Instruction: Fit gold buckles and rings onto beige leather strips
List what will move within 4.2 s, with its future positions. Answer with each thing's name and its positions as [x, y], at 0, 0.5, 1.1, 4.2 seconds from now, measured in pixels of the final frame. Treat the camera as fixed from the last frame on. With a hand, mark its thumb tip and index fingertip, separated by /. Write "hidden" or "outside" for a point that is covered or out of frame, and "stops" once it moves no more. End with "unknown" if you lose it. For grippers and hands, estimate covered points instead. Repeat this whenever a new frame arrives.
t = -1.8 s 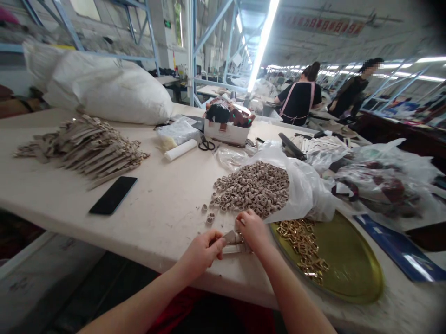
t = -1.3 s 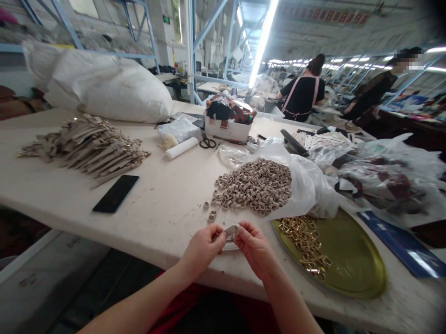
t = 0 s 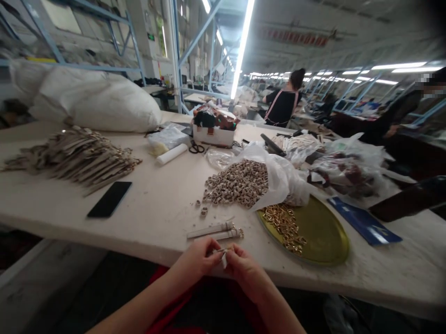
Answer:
beige leather strap with gold buckle: [224, 254] [220, 257] [221, 267] hidden
left hand: [221, 253]/[217, 254] [223, 262]/[224, 254] [222, 274]/[228, 266] unknown
right hand: [227, 252]/[228, 256] [225, 254]/[224, 256] [226, 266]/[224, 269] [220, 230]/[218, 222]

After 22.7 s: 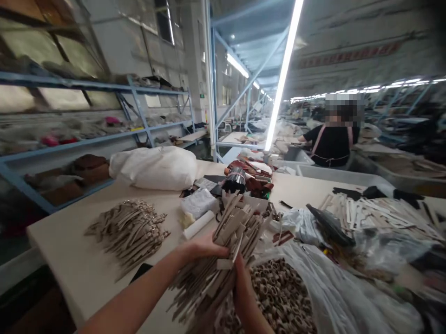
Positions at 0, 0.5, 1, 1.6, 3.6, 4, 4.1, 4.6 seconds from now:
bundle of beige leather strips: [223, 260] [216, 253] [209, 256] [203, 261] stops
plastic bag of beige rings: [300, 292] [300, 292] [300, 292] [300, 292] hidden hidden [285, 291] [279, 290]

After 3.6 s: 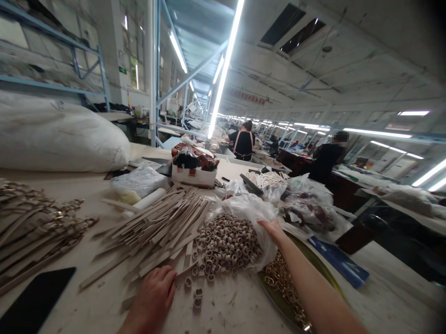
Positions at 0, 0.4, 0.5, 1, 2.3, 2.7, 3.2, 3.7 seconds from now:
single beige leather strip: hidden hidden hidden hidden [174, 323] [190, 317] outside outside
left hand: [173, 282]/[179, 277] [175, 281]/[180, 276] [176, 281]/[181, 275] [178, 282]/[180, 281] [177, 306]/[174, 300] [181, 310]/[180, 312] outside outside

